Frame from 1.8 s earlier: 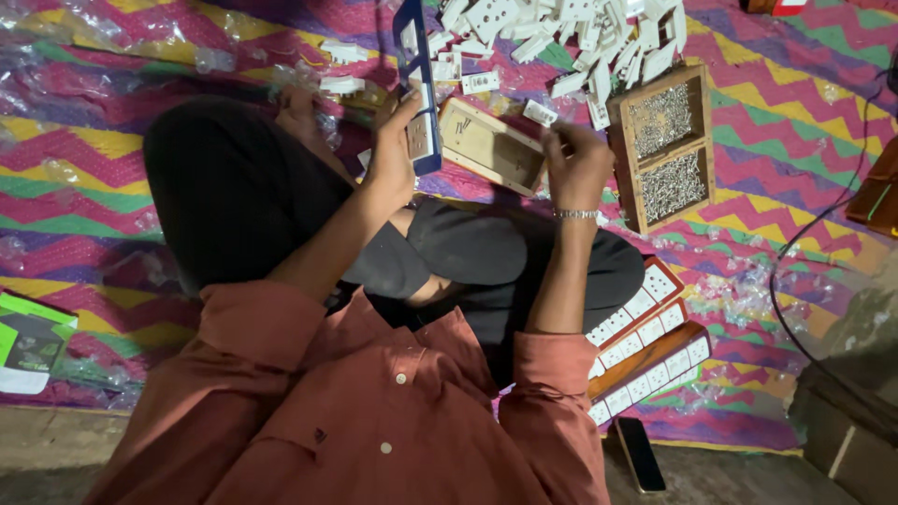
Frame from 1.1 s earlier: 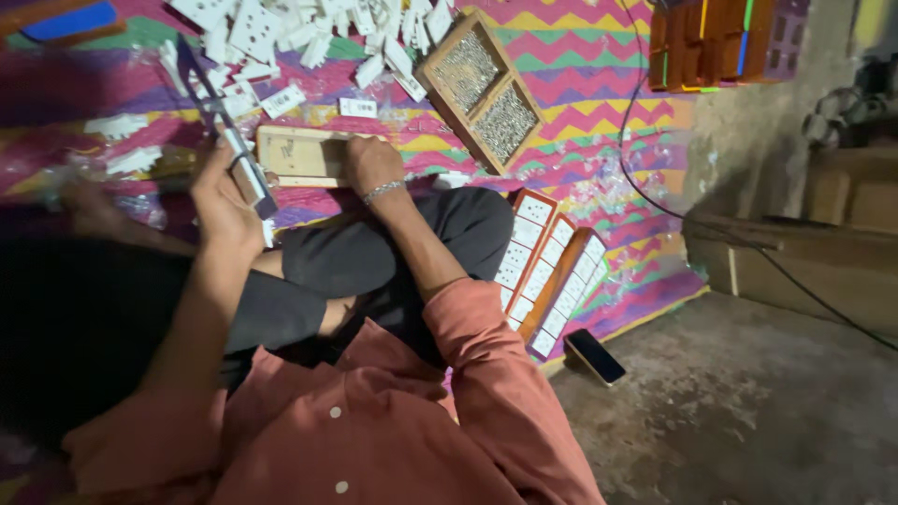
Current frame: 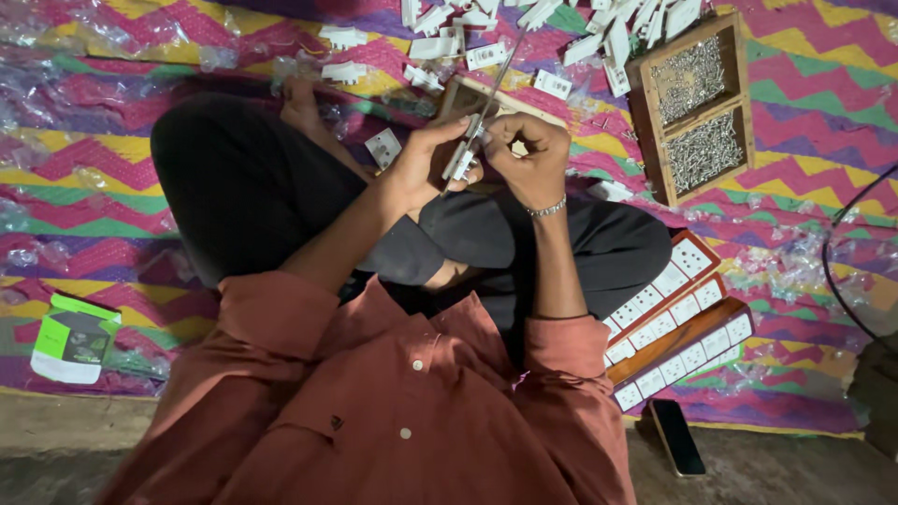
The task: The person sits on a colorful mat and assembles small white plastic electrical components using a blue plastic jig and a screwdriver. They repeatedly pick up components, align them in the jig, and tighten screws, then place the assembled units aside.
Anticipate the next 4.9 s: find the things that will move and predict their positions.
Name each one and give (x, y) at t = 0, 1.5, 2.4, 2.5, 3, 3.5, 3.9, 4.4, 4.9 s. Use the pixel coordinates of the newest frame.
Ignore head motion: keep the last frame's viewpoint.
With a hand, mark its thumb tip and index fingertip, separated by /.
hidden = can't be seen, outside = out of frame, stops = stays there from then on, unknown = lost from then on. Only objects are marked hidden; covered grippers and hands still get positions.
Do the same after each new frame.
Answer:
blue plastic switch plate: (481, 119) (474, 101) (471, 106) (472, 105) (475, 103) (475, 73) (483, 81) (479, 92) (479, 88)
left hand: (463, 119)/(487, 120) (458, 112)/(478, 100) (456, 110)/(476, 102) (456, 110)/(476, 103) (452, 104)/(478, 109) (467, 148)/(442, 51) (458, 134)/(451, 41) (456, 134)/(465, 54) (465, 123)/(466, 44)
right hand: (491, 135)/(491, 131) (481, 125)/(487, 124) (486, 118)/(480, 122) (483, 116)/(482, 127) (497, 108)/(488, 125) (555, 85)/(571, 73) (557, 81)/(571, 59) (537, 103)/(555, 71) (553, 103)/(581, 38)

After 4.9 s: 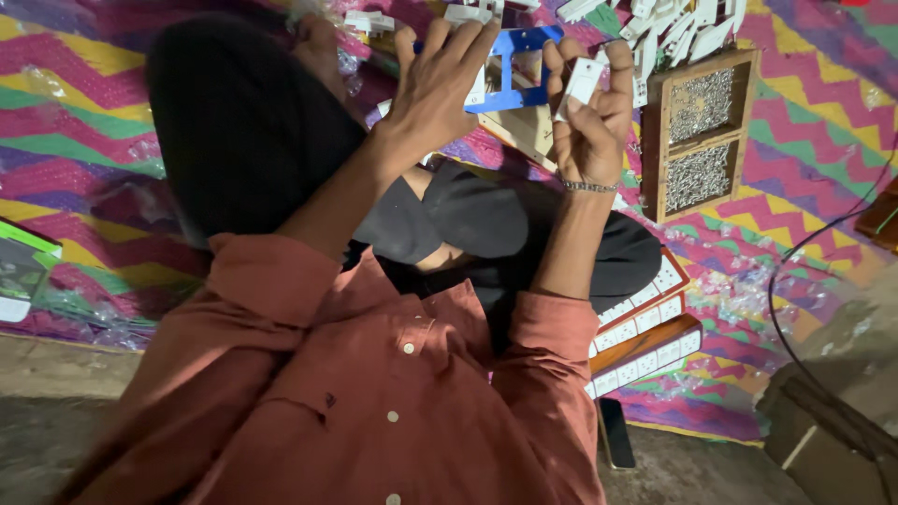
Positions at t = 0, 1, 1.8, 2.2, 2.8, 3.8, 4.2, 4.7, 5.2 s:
blue plastic switch plate: (498, 70) (481, 83) (486, 77) (474, 64) (453, 41) (532, 55) (535, 55) (536, 51) (540, 81)
white switch module: (579, 87) (533, 100) (511, 89) hidden hidden (530, 60) (535, 65) (537, 59) (545, 84)
left hand: (474, 104)/(494, 21) (455, 93)/(518, 34) (478, 108)/(527, 44) unknown
right hand: (570, 101)/(610, 41) (506, 108)/(525, 83) (506, 91)/(535, 44) (670, 76)/(664, 74) (701, 107)/(705, 98) (538, 133)/(561, 133) (546, 126)/(557, 129) (525, 135)/(558, 134) (714, 120)/(700, 124)

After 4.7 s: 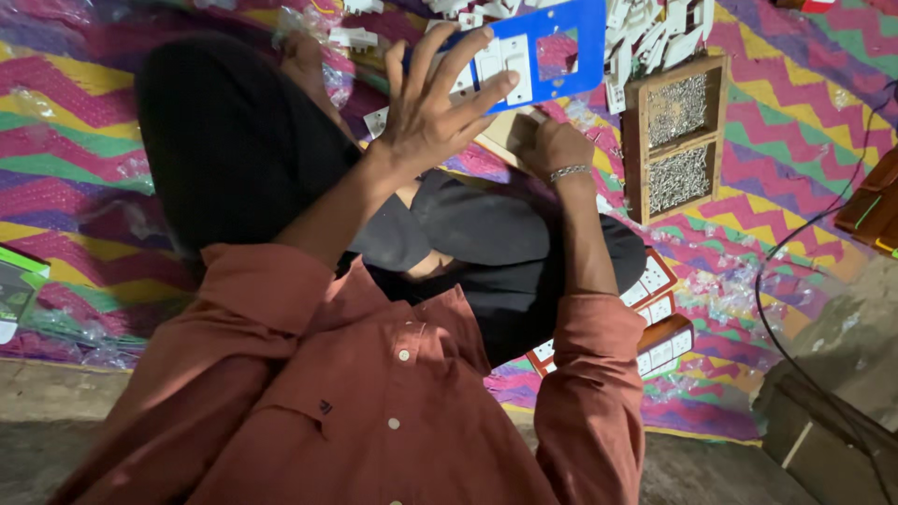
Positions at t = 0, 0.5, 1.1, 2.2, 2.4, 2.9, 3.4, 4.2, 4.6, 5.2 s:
blue plastic switch plate: (516, 62) (522, 91) (514, 102) (517, 121) (517, 124) (520, 108) (445, 60) (502, 83) (501, 83) (499, 95)
white switch module: (516, 69) (526, 94) (521, 102) (522, 122) (522, 125) (521, 112) (514, 99) (501, 79) (499, 87) (500, 96)
left hand: (487, 105)/(511, 78) (496, 125)/(522, 99) (488, 131)/(513, 107) (496, 147)/(517, 124) (498, 153)/(520, 129) (486, 146)/(524, 93) (449, 73)/(460, 53) (476, 143)/(500, 96) (473, 144)/(496, 102) (462, 150)/(496, 114)
right hand: (511, 144)/(544, 143) (691, 124)/(678, 128) (591, 102)/(584, 101) (537, 110)/(544, 112) (533, 114)/(544, 109) (644, 96)/(633, 92) (623, 98)/(615, 99) (524, 99)/(526, 77) (523, 99)/(522, 79) (519, 103)/(513, 94)

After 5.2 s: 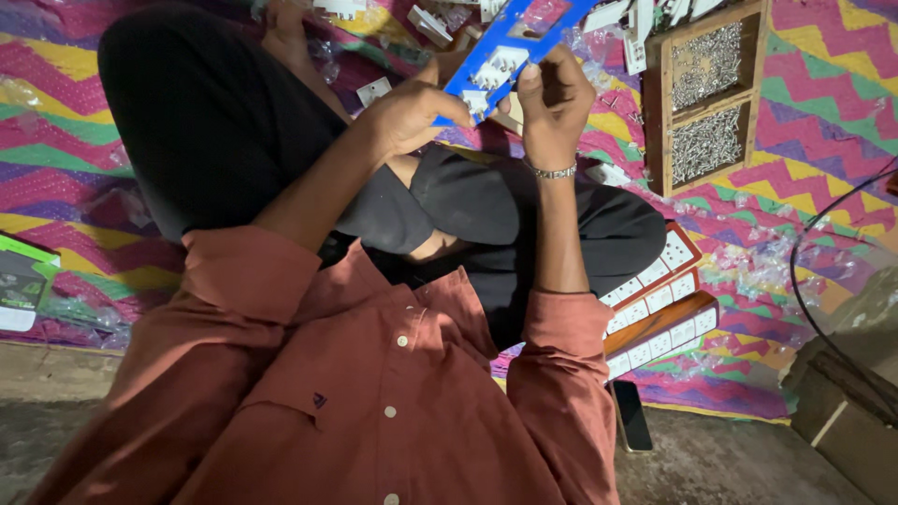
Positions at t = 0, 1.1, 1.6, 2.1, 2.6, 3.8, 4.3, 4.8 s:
blue plastic switch plate: (505, 59) (448, 36) (437, 48) (468, 24) (506, 44) (515, 55) stops
white switch module: (507, 60) hidden hidden (473, 7) (511, 41) (516, 55) stops
left hand: (467, 122)/(503, 80) (462, 60)/(463, 35) (448, 50)/(447, 35) (463, 50)/(488, 39) (480, 95)/(501, 59) (483, 107)/(511, 66) (483, 106)/(511, 72) (481, 109)/(510, 76)
right hand: (527, 67)/(521, 57) (588, 102)/(594, 93) (545, 120)/(548, 117) (542, 93)/(552, 94) (545, 75)/(548, 78) (538, 70)/(537, 69) stops

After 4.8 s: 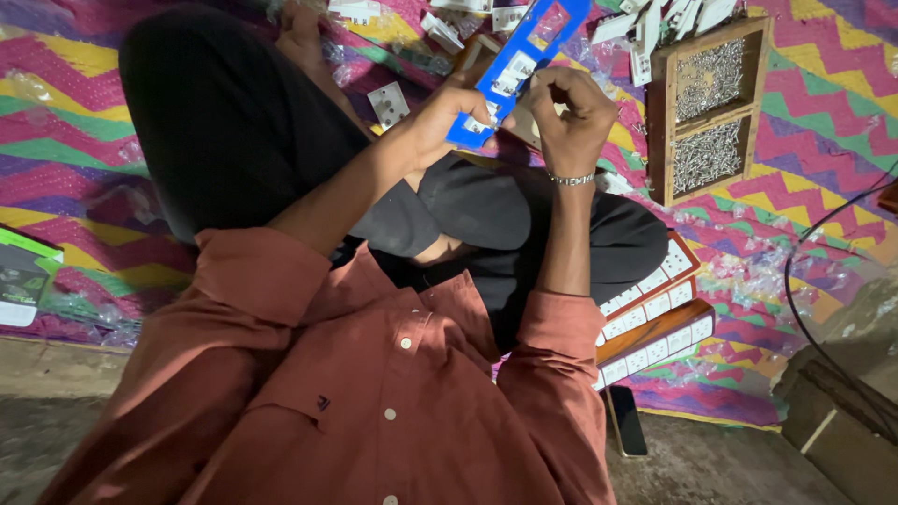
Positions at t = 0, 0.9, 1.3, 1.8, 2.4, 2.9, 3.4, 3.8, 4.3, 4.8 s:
blue plastic switch plate: (518, 67) (515, 67) (511, 61) (513, 62) (518, 63) (514, 63) (510, 64) (502, 65) (498, 64) (491, 55)
white switch module: (521, 66) (517, 65) (514, 59) (515, 62) (521, 63) (518, 62) (516, 60) (510, 61) (504, 60) (490, 44)
left hand: (488, 115)/(517, 84) (489, 110)/(509, 72) (488, 106)/(507, 74) (487, 107)/(500, 75) (488, 120)/(514, 57) (484, 117)/(512, 51) (482, 116)/(510, 56) (475, 114)/(505, 49) (470, 112)/(497, 47) (472, 97)/(473, 26)
right hand: (539, 82)/(541, 77) (538, 67)/(537, 81) (530, 74)/(536, 68) (543, 58)/(528, 87) (534, 73)/(542, 70) (532, 72)/(541, 71) (528, 70)/(537, 67) (524, 72)/(532, 69) (523, 71)/(528, 63) (507, 76)/(508, 81)

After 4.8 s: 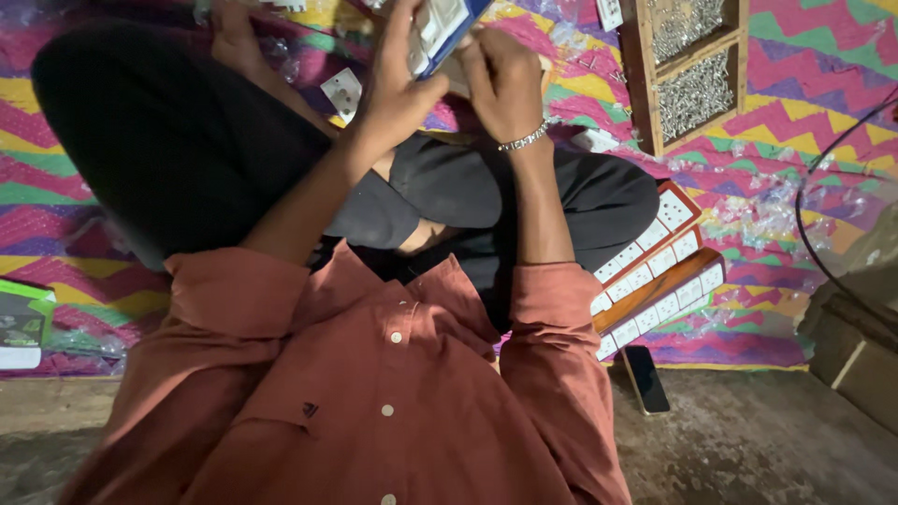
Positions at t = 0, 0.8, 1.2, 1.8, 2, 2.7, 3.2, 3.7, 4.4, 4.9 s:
blue plastic switch plate: (449, 22) (459, 7) (452, 1) (451, 2) (448, 1) outside outside outside outside outside
white switch module: (446, 11) outside outside outside outside outside outside outside hidden hidden
left hand: (438, 71)/outside (439, 53)/outside (434, 52)/outside (429, 56)/outside (426, 48)/outside (419, 35)/outside (405, 33)/outside (405, 32)/outside (431, 30)/outside (439, 37)/outside
right hand: (470, 43)/(473, 48) (460, 46)/(467, 37) (487, 24)/(491, 22) (470, 33)/(467, 31) (469, 26)/(483, 30) outside outside (649, 5)/outside outside (487, 43)/(491, 34)

